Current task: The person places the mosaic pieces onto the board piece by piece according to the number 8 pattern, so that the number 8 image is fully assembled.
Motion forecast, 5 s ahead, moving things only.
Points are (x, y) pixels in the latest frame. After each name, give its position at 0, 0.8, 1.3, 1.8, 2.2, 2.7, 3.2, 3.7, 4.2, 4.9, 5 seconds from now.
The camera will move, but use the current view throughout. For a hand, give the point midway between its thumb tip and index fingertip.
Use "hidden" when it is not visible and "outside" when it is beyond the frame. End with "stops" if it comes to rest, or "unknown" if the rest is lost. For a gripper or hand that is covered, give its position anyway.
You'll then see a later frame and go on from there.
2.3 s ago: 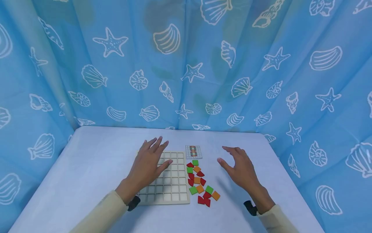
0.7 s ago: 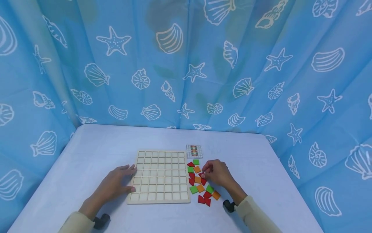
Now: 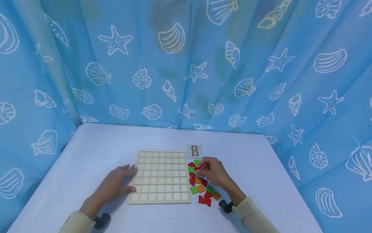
red quarter-circle tile: (197, 169) (175, 162) (163, 160) (156, 159) stops
right hand: (199, 168) (179, 159) (168, 156) (162, 156) (160, 157) (162, 156) (175, 153) (192, 157) (199, 164) stops

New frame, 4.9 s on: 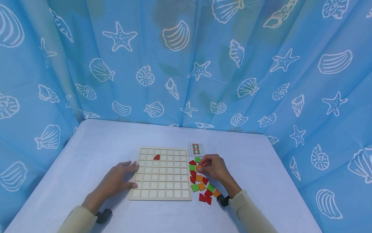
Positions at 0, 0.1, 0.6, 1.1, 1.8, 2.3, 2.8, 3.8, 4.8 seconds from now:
orange square tile: (199, 168) (198, 167) (189, 159) (175, 155) (164, 157) stops
right hand: (201, 165) (201, 164) (192, 155) (179, 152) (169, 154) (168, 155) (175, 152) (195, 159) (195, 161)

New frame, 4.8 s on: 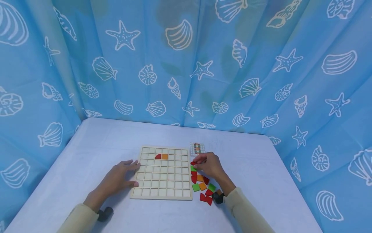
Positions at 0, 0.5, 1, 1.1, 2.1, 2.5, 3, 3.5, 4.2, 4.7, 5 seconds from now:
red quarter-circle tile: (194, 163) (193, 163) (190, 161) (189, 159) (171, 157) stops
right hand: (196, 161) (196, 161) (194, 158) (193, 157) (176, 155) (176, 155) (178, 154) (193, 154) (201, 157) (201, 157) (197, 155)

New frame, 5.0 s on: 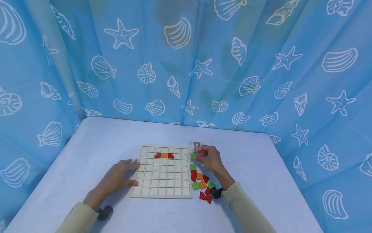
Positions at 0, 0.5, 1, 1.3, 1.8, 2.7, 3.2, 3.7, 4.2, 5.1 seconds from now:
green square tile: (193, 157) (181, 157) (169, 158) (163, 159) (158, 161) stops
green square tile: (193, 167) (193, 167) (193, 167) (193, 167) (193, 167) (193, 167) (193, 167) (193, 167) (193, 166) (177, 161)
right hand: (197, 154) (185, 154) (173, 155) (168, 156) (164, 158) (166, 160) (183, 159) (194, 162) (195, 163) (181, 157)

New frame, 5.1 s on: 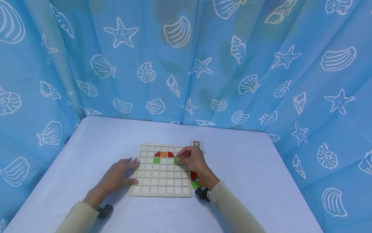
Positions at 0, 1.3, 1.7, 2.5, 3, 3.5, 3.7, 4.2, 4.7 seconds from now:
red quarter-circle tile: (193, 173) (193, 173) (193, 173) (193, 170) (194, 170) (192, 167) (188, 165) (175, 165) (162, 165)
right hand: (180, 156) (180, 155) (192, 156) (194, 168) (194, 169) (193, 164) (190, 163) (178, 162) (166, 162)

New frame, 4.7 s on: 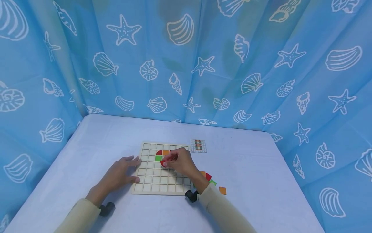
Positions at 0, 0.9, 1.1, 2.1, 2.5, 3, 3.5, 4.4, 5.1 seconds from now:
orange square tile: (203, 173) (203, 173) (203, 173) (203, 173) (203, 173) (202, 174) (201, 173) (179, 165) (169, 165)
right hand: (167, 161) (162, 162) (162, 163) (182, 157) (195, 160) (202, 169) (202, 169) (183, 162) (172, 161)

